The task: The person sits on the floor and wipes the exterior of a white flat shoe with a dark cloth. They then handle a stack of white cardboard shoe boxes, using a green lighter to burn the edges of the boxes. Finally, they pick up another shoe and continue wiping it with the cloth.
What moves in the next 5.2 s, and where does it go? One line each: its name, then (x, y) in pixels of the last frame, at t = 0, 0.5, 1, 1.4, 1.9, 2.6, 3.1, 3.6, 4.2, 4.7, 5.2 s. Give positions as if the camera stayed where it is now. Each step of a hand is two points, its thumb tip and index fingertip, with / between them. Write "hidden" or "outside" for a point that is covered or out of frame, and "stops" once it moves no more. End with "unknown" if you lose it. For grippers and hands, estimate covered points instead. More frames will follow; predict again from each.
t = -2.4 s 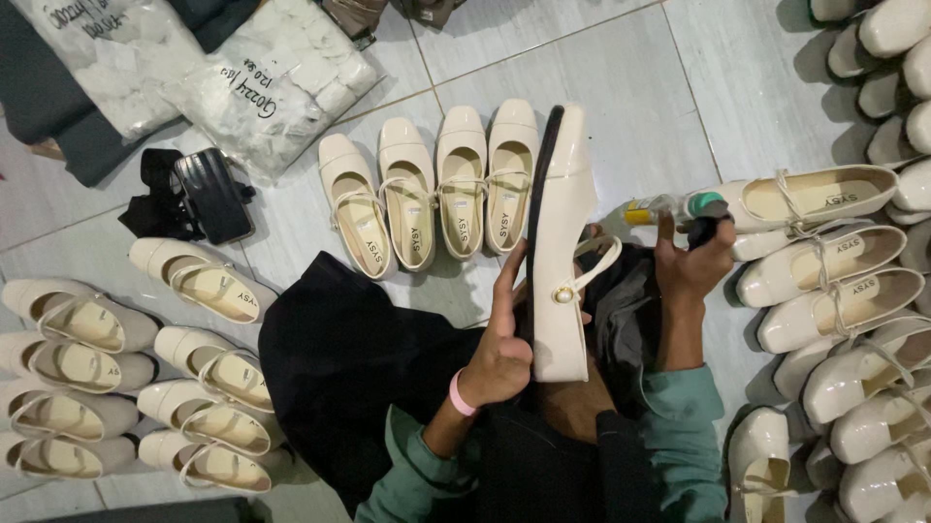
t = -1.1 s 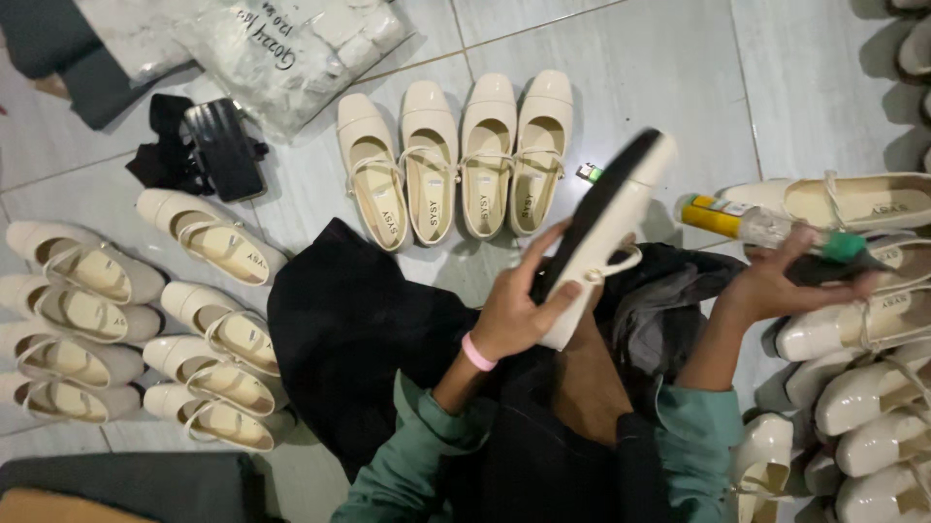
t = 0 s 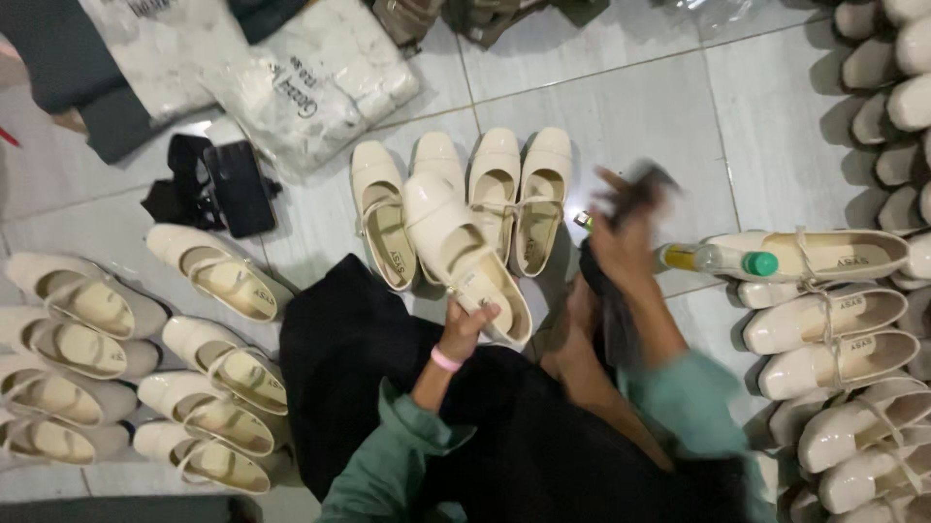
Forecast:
cream flat shoe with strap: (463, 259) (468, 246) (464, 244) (462, 247) (474, 290) (491, 317) stops
cream flat shoe with strap: (493, 189) (493, 189) (493, 189) (493, 189) (488, 188) (614, 303) (560, 353) (563, 355) (565, 358) (569, 359) (574, 357)
dark gray cloth: (618, 254) (540, 105) (532, 113) (540, 117) (518, 118) (662, 210) (654, 316) (621, 321) (622, 314) stops
left hand: (493, 305)/(491, 287) (480, 283)/(480, 270) (474, 275)/(476, 270) (467, 278)/(466, 263) (474, 338)/(464, 295) (555, 326)/(500, 232) (532, 337)/(536, 272) (537, 348)/(550, 280) (535, 344)/(545, 283) (538, 350)/(549, 285) (555, 352)/(551, 284)
right hand: (593, 210)/(603, 182) (523, 121)/(545, 81) (506, 129)/(532, 94) (511, 122)/(540, 93) (485, 157)/(524, 103) (613, 215)/(673, 177) (669, 310)/(652, 305) (609, 335)/(603, 335) (630, 334)/(610, 330) (633, 340)/(624, 329) (625, 339)/(615, 329)

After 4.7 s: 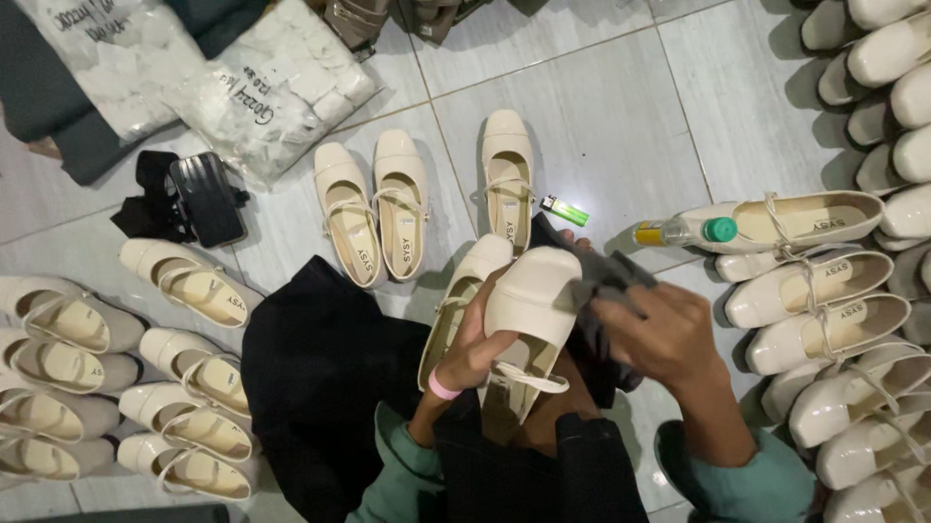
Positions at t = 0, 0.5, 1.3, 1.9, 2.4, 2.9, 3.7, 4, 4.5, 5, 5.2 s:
cream flat shoe with strap: (525, 341) (528, 341) (551, 306) (549, 306) (519, 344) (515, 343) (509, 341) (516, 342) (513, 349) (515, 347) (497, 339)
dark gray cloth: (601, 291) (598, 290) (597, 296) (605, 295) (606, 291) (592, 285) (592, 289) (589, 315) (598, 297) (603, 292) (595, 306)
left hand: (511, 332)/(521, 265) (527, 334)/(523, 264) (546, 337)/(538, 257) (541, 335)/(532, 264) (505, 330)/(516, 282) (500, 331)/(522, 298) (497, 343)/(504, 315) (507, 339)/(513, 292) (501, 334)/(501, 280) (499, 329)/(507, 280) (483, 325)/(499, 278)
right hand: (608, 316)/(596, 306) (600, 316)/(587, 307) (575, 330)/(558, 319) (587, 322)/(580, 322) (613, 281)/(613, 269) (582, 303)/(559, 296) (572, 328)/(556, 317) (586, 288)/(573, 266) (579, 338)/(579, 325) (574, 326)/(574, 307) (563, 366)/(571, 359)

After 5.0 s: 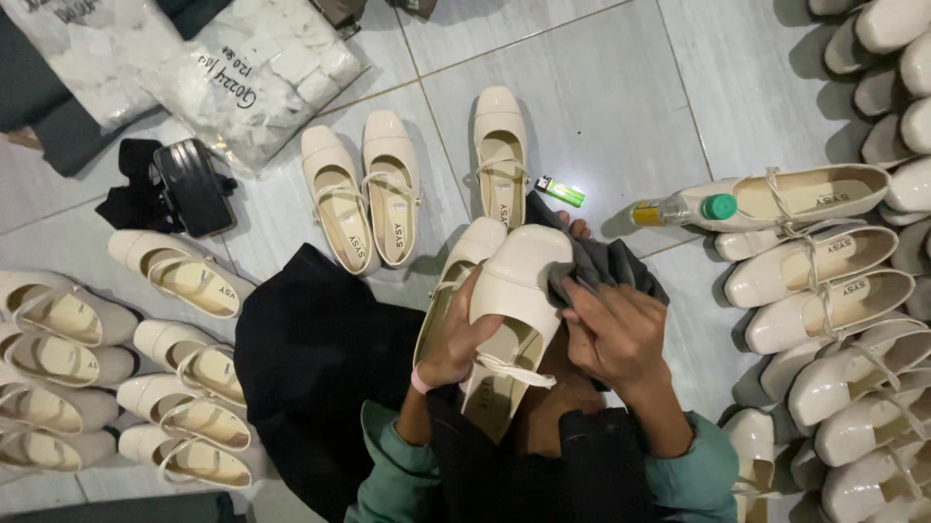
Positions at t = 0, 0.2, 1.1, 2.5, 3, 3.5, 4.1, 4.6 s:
cream flat shoe with strap: (515, 331) (495, 324) (490, 322) (498, 332) (460, 311) (485, 332) (431, 169) (432, 151)
dark gray cloth: (604, 273) (596, 288) (595, 277) (595, 274) (592, 264) (574, 279) (653, 270) (617, 260)
left hand: (497, 314)/(505, 264) (481, 310)/(497, 262) (472, 307)/(521, 288) (487, 323)/(497, 266) (445, 264)/(516, 255) (491, 316)/(488, 239) (423, 135)/(405, 108) (424, 138)/(400, 123)
right hand: (575, 309)/(574, 290) (564, 349)/(572, 342) (569, 324)/(573, 314) (547, 327)/(536, 309) (561, 308)/(571, 297) (550, 274)/(571, 268) (743, 258)/(794, 254) (684, 223)/(719, 211)

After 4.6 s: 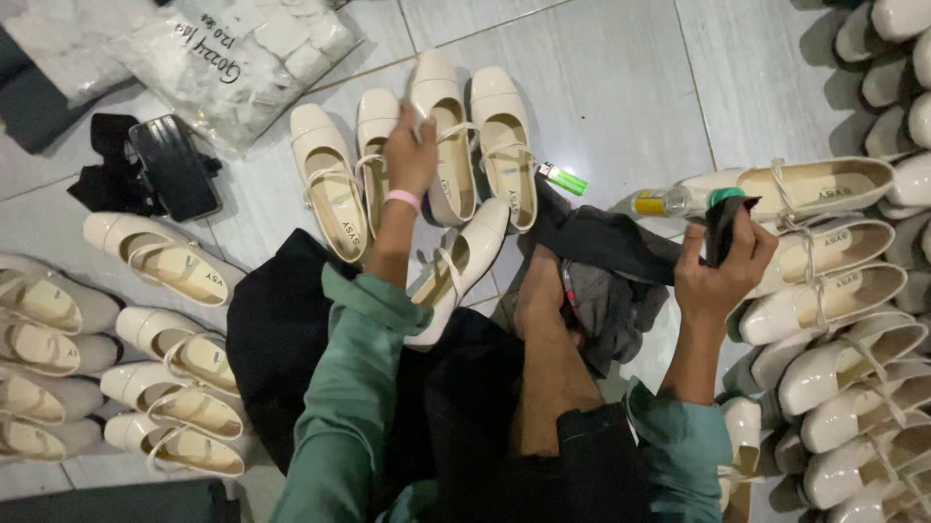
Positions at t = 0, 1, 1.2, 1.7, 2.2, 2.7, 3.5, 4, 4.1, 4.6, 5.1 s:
cream flat shoe with strap: (458, 273) (472, 274) (483, 280) (489, 307) (536, 317) (500, 327) (450, 358) (405, 345) (380, 357) (412, 486) (506, 466)
cream flat shoe with strap: (442, 138) (437, 174) stops
dark gray cloth: (626, 261) (631, 261) (628, 265) (636, 268) (647, 269) (645, 265) (593, 300) (563, 321) (569, 315) (615, 325) (640, 329)
plastic bottle with green cap: (684, 202) (713, 225) (759, 248) (827, 273) (775, 235) (696, 204) (723, 253) stops
left hand: (431, 121)/(407, 102) (465, 297)/(458, 257) (437, 274)/(462, 231) (465, 296)/(468, 233) (499, 291)/(514, 243) (453, 308)/(495, 227) (398, 285)/(485, 189) (414, 256)/(486, 174) (416, 273)/(475, 180) (474, 370)/(519, 238) (553, 391)/(540, 255)
right hand: (698, 228)/(736, 219) (768, 222)/(807, 240) (785, 234)/(763, 213) (791, 247)/(782, 227) (819, 257)/(834, 262) (718, 218)/(762, 210) (570, 357)/(510, 360) (552, 367)/(504, 356) (543, 376)/(509, 362) (605, 343)/(556, 313) (668, 307)/(620, 294)

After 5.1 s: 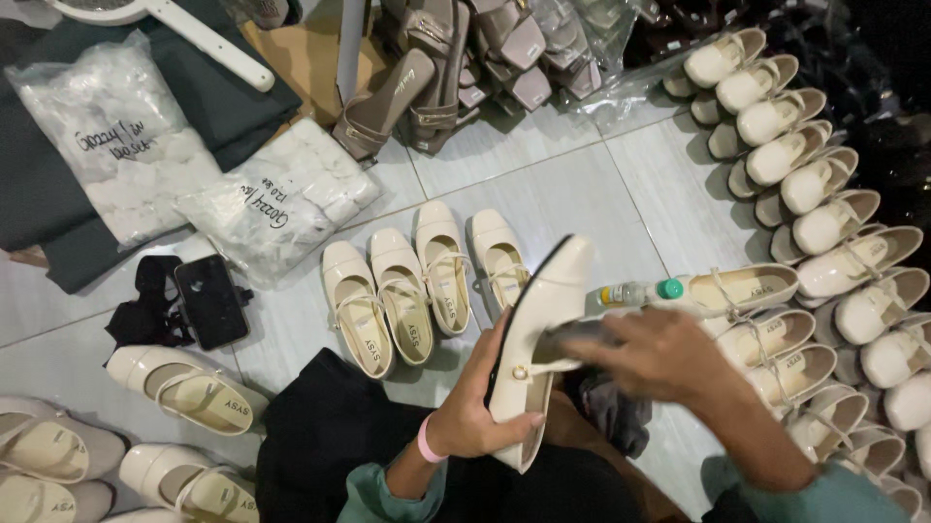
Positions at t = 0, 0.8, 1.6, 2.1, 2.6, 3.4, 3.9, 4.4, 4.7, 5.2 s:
cream flat shoe with strap: (535, 353) (534, 344) (508, 385) (514, 383) (524, 335) (490, 379) (483, 386) (475, 380) stops
dark gray cloth: (589, 356) (593, 377) (578, 363) (588, 372) (591, 343) (573, 328) (541, 312) (548, 327) (563, 338) (549, 328)
left hand: (537, 416)/(509, 307) (525, 407)/(504, 318) (501, 383)/(497, 294) (504, 385)/(506, 303) (506, 371)/(500, 308) (480, 363)/(514, 305) (471, 360)/(510, 325) (473, 352)/(502, 328) (458, 350)/(502, 353) (462, 349)/(505, 358)
right hand: (603, 338)/(569, 330) (577, 361)/(535, 337) (574, 339)/(544, 315) (574, 334)/(537, 310) (547, 367)/(523, 343) (575, 333)/(565, 316) (547, 331)/(542, 298) (551, 348)/(511, 320) (547, 352)/(543, 320) (547, 340)/(544, 314)

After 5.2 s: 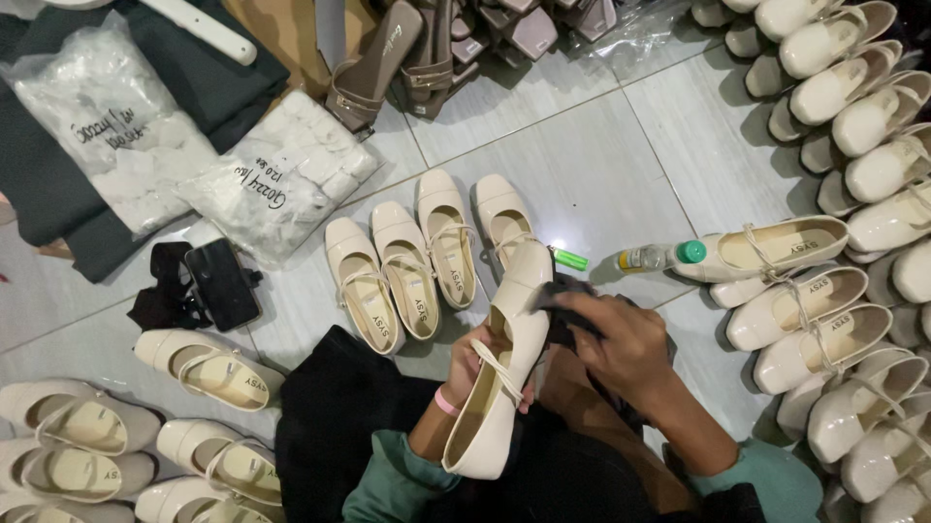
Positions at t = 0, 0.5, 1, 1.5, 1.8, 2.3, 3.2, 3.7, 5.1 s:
cream flat shoe with strap: (500, 360) (498, 359) (496, 363) (495, 365) (494, 362) (494, 367) (514, 360) (491, 360) (443, 314)
dark gray cloth: (575, 308) (605, 324) (601, 312) (604, 316) (601, 315) (607, 334) (602, 320) (590, 327) (573, 337)
left hand: (487, 328)/(531, 336) (479, 323)/(528, 349) (478, 327)/(526, 351) (491, 327)/(528, 362) (484, 326)/(522, 349) (492, 331)/(529, 354) (504, 354)/(539, 326) (480, 356)/(509, 322) (425, 298)/(460, 294)
right hand: (573, 320)/(568, 293) (562, 353)/(536, 316) (566, 348)/(536, 320) (562, 355)/(537, 317) (574, 349)/(536, 308) (558, 371)/(521, 335) (592, 296)/(582, 258) (617, 279)/(580, 271) (619, 353)/(607, 357)

